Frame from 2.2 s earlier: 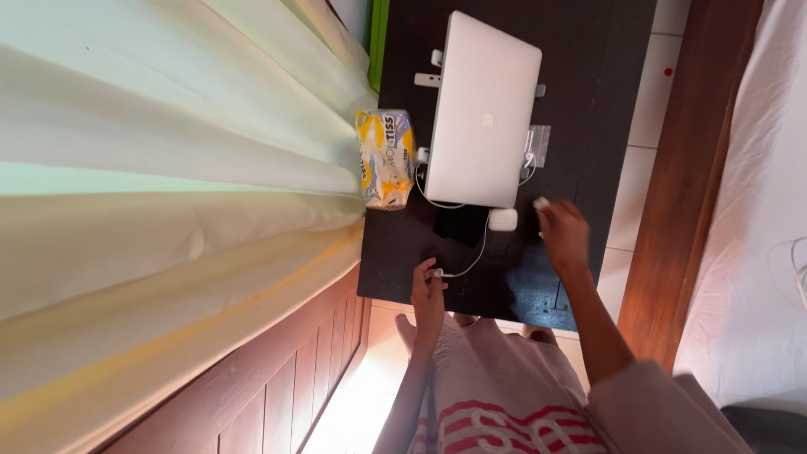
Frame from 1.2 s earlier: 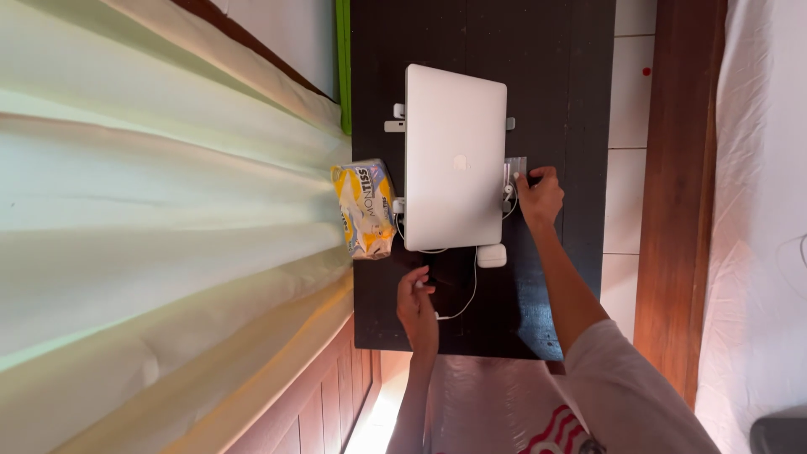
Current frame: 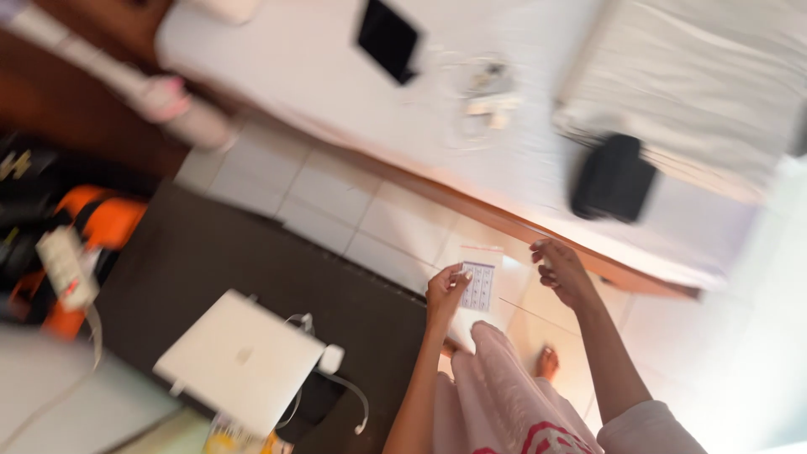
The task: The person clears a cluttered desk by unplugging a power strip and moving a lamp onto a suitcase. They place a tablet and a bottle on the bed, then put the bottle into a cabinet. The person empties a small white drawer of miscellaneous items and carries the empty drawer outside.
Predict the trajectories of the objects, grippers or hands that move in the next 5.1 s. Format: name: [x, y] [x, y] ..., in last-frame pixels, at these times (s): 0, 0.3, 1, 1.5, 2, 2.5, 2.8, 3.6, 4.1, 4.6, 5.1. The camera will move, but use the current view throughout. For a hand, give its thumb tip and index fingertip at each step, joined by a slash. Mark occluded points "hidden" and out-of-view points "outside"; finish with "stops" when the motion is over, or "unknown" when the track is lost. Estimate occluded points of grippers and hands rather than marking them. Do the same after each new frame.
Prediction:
crumpled white tissue: hidden [729, 319] outside outside outside outside outside outside outside outside outside
small clear zip bag with printed card: [478, 280] [568, 269] [661, 230] [659, 198] [659, 198] [659, 198] hidden hidden hidden hidden hidden
left hand: [468, 275]/[465, 266] [587, 281]/[581, 257] [738, 237]/[722, 211] outside outside outside outside outside outside outside outside
right hand: [536, 244]/[533, 247] [727, 294]/[718, 291] outside outside outside outside outside outside outside outside outside

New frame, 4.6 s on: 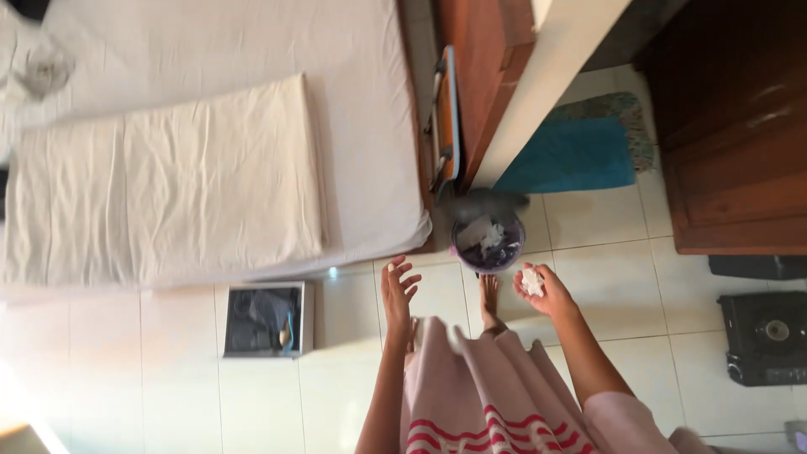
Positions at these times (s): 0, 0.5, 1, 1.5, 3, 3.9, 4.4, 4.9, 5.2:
crumpled white tissue: [532, 281] [484, 244] hidden hidden hidden hidden hidden hidden hidden
left hand: [391, 267]/[403, 259] [357, 307]/[368, 295] [250, 452]/[250, 442] outside [245, 355]/[247, 369] [237, 367]/[252, 369] [252, 362]/[258, 362] stops
right hand: [533, 265]/[524, 263] [520, 243]/[522, 246] [313, 332]/[321, 316] [218, 353]/[215, 350] [277, 296]/[275, 290] [271, 293]/[276, 290] stops

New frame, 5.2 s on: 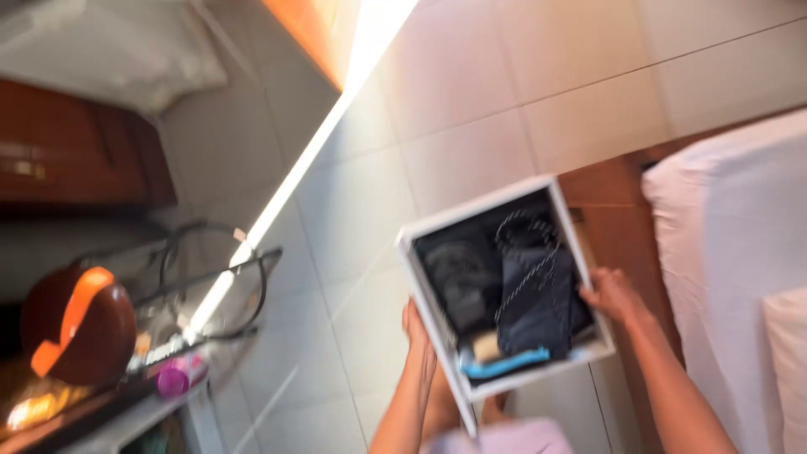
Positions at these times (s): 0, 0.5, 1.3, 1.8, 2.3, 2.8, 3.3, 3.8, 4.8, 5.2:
white drawer: [504, 290] [498, 289] [496, 285] [465, 283] [458, 270] [446, 238] [474, 225] stops
dark navy pouch with braided cord: [536, 300] [536, 300] [536, 300] [499, 292] [492, 284] [482, 273] [586, 318] [574, 302] stops
stack of beige, blue and striped denim pouches: [498, 358] [498, 358] [498, 358] [498, 358] [498, 358] [498, 358] [498, 358] [498, 358] [452, 320] [435, 337]
black mesh pouch with charger: [460, 282] [460, 282] [460, 282] [460, 282] [460, 282] [460, 282] [460, 282] [460, 282] [460, 282] [420, 247]
left hand: [413, 292]/[417, 304] [409, 290]/[412, 308] [408, 302]/[415, 305] [405, 337]/[398, 321] [399, 326]/[378, 296] [377, 307]/[357, 277] [426, 342]/[434, 313] [422, 337]/[436, 288] [455, 317]/[431, 300] [422, 279]/[407, 297]
right hand: [579, 289]/[588, 291] [583, 293]/[596, 295] [599, 296]/[597, 291] [495, 311]/[543, 312] [490, 312]/[525, 298] [489, 303]/[507, 306] [592, 381]/[600, 387] [571, 367]/[608, 353] [476, 335]/[460, 301] [500, 417]/[490, 386]

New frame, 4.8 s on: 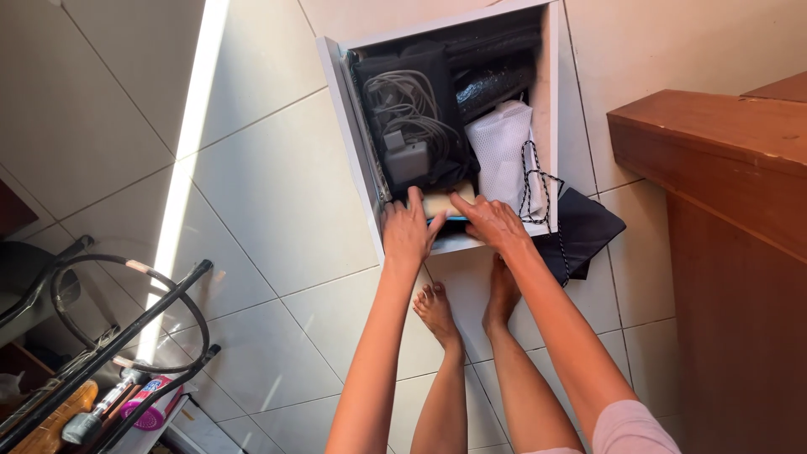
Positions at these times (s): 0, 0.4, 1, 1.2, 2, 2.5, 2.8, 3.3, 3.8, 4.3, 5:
stack of beige, blue and striped denim pouches: [444, 211] [432, 224] [457, 248] [496, 274] [589, 307] [575, 305] [577, 291] [612, 351] stops
black mesh pouch with charger: [409, 124] [399, 139] [404, 140] [406, 137] [416, 202] [467, 311] [485, 281] [499, 315] stops
white mesh pouch: [508, 161] [508, 161] [508, 161] [508, 161] [508, 161] [508, 161] [508, 161] [535, 165] [632, 330] [550, 323] [563, 329]
flat white box: hidden hidden [481, 202] [481, 202] [481, 202] [481, 202] [481, 202] [481, 202] [519, 196] [509, 280] [444, 299]
left hand: [444, 212]/[416, 198] [403, 177]/[392, 196] [385, 168]/[399, 188] [392, 166]/[411, 193] [387, 224]/[387, 241] [445, 327]/[438, 335] [463, 287]/[448, 272] [486, 229]/[490, 213] [537, 186]/[479, 197] [492, 266]/[460, 253] [446, 296]/[433, 287]
right hand: [469, 226]/[449, 193] [500, 287]/[489, 261] [473, 241]/[481, 234] [522, 290]/[538, 274] [572, 334]/[571, 326] [553, 312]/[557, 319] [537, 277]/[530, 291] [520, 185]/[562, 173] [635, 341]/[643, 369] [568, 302]/[580, 322] [640, 274]/[633, 266]

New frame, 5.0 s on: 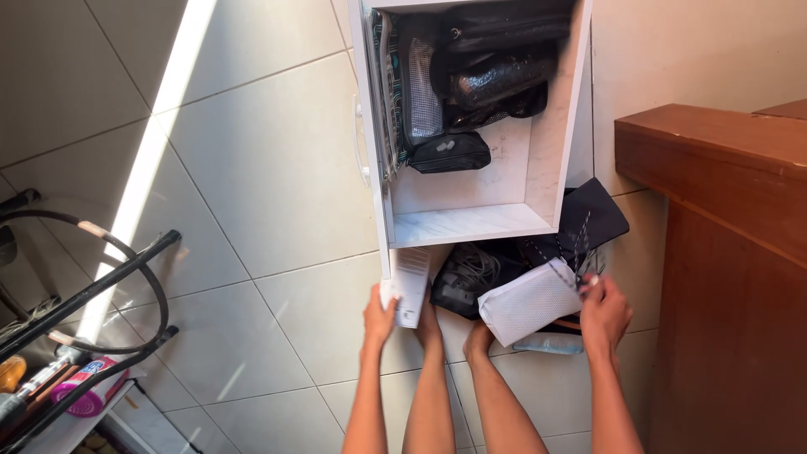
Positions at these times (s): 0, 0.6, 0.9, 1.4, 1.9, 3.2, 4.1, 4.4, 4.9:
flat white box: [407, 285] [346, 263] stops
small black zip pouch: [449, 153] [439, 164] [505, 198] [518, 285] hidden hidden hidden hidden hidden
green patterned pouch with grey mesh pouch: [398, 91] [398, 91] [398, 91] [362, 77] [394, 87] [412, 289] [409, 308] stops
shiny black pouches: [497, 83] [497, 83] [497, 83] [497, 83] [494, 75] [498, 266] [480, 265] stops
long black zip case: [504, 28] [504, 28] [504, 28] [504, 28] [504, 28] [504, 28] [614, 147] [578, 246] [561, 229]
left hand: [410, 289]/[398, 280] [458, 267]/[433, 277] [420, 165]/[366, 128] [401, 152]/[364, 132] [415, 177]/[388, 144] [440, 310]/[405, 310] [417, 278]/[388, 244] [407, 269]/[377, 241] [383, 226]/[374, 207]
right hand: [595, 280]/[589, 273] [461, 185]/[460, 151] [523, 238]/[522, 246] [528, 307]/[531, 337] [487, 65]/[496, 90] [474, 311]/[513, 269] [617, 173]/[629, 184] [580, 248]/[593, 252] [532, 182]/[536, 180]

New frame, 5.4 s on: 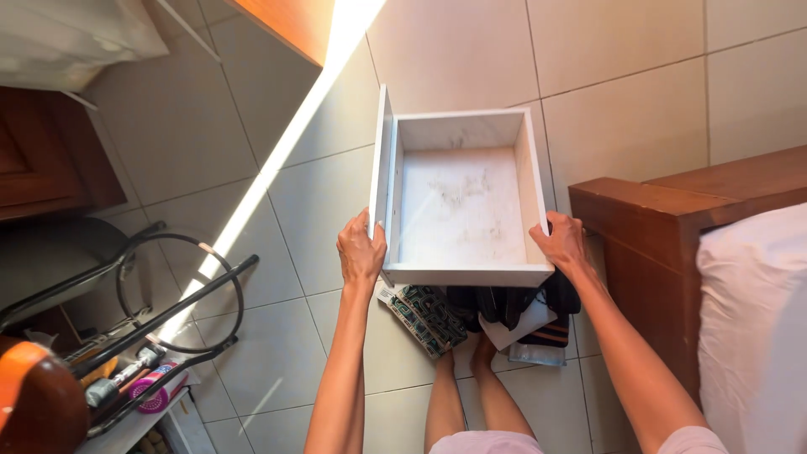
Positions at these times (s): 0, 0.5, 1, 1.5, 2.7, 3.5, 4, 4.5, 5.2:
white drawer: [462, 195] [480, 191] [491, 121] [494, 112] [448, 77] [439, 118] [425, 140] [417, 174] [409, 182]
left hand: [378, 228]/[373, 214] [386, 204]/[378, 192] [383, 127]/[381, 124] [391, 98]/[384, 90] [351, 63]/[353, 62] [360, 160]/[353, 150] [356, 208]/[346, 200] [391, 265]/[377, 263] [466, 283]/[440, 289]
right hand: [538, 227]/[550, 238] [551, 180]/[562, 185] [564, 108]/[573, 116] [556, 93]/[568, 99] [522, 96]/[532, 109] [520, 146]/[527, 154] [513, 163]/[521, 168] [498, 146]/[507, 147] [521, 141]/[508, 118]

